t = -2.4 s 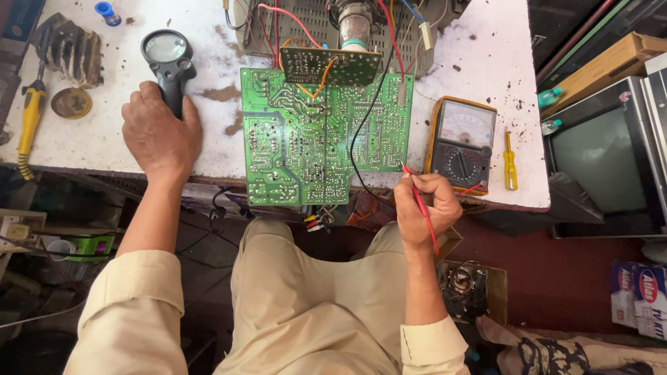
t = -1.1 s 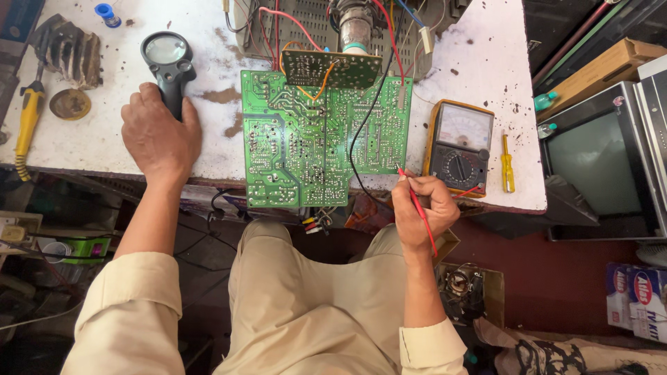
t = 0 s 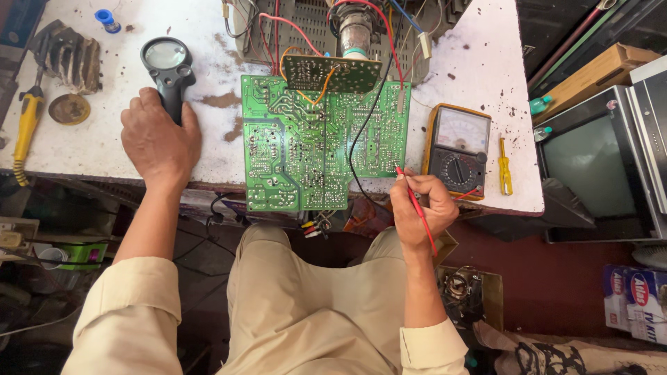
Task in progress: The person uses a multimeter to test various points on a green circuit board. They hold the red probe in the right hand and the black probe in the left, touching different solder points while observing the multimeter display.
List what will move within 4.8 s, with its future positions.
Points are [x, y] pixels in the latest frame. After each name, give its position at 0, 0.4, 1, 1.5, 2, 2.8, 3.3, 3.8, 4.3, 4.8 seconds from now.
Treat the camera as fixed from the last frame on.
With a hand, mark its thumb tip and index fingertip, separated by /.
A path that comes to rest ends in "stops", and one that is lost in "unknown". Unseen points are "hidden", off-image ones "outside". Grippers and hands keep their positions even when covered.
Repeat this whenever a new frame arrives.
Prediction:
red multimeter probe: [412, 196] [411, 196] [415, 200] [414, 199] [411, 199] [501, 180] [477, 178] [474, 175] [473, 173] [460, 201]
right hand: [402, 177]/[408, 185] [401, 177]/[408, 186] [407, 181]/[414, 191] [405, 180]/[411, 190] [403, 182]/[410, 192] [487, 161]/[492, 156] [459, 169]/[467, 163] [462, 168]/[464, 162] [463, 167]/[462, 161] [455, 189]/[465, 177]

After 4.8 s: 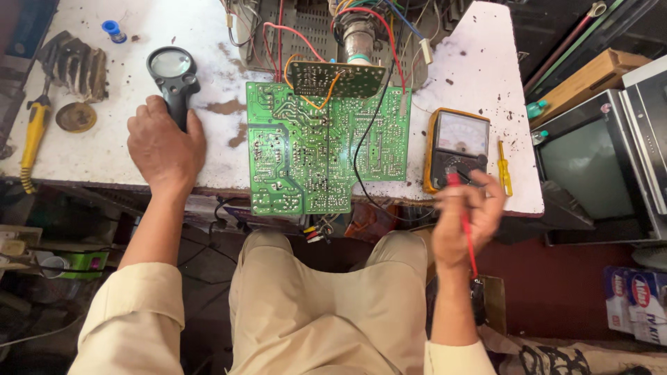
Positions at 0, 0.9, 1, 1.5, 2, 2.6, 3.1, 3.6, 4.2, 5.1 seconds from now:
red multimeter probe: [460, 203] [409, 206] stops
right hand: [454, 191]/[464, 179] [400, 188]/[408, 194] [400, 188]/[409, 194] [400, 186]/[407, 192] [400, 188]/[407, 193] [399, 187]/[408, 193] stops

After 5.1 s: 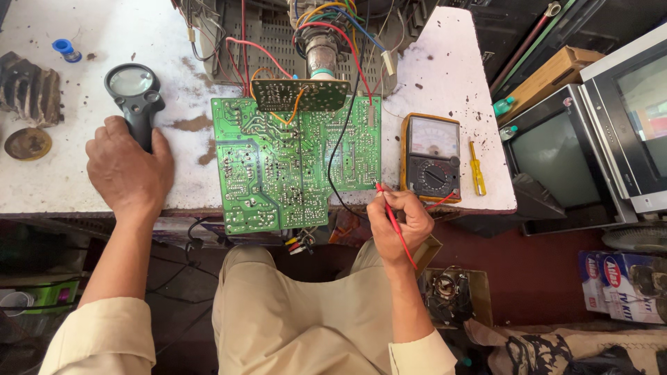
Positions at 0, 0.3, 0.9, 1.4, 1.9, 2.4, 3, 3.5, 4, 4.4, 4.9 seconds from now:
red multimeter probe: [389, 209] [389, 209] [388, 210] [389, 209] [390, 209] [390, 209] [390, 208] [390, 209] [410, 209] [394, 225] [365, 232]
right hand: [380, 194]/[387, 203] [380, 193]/[386, 202] [379, 194]/[386, 203] [382, 193]/[389, 202] [381, 192]/[388, 201] [381, 194]/[386, 201] [382, 192]/[387, 201] [381, 193]/[388, 200] [404, 193]/[410, 197] [384, 210]/[391, 210] [356, 221]/[363, 221]

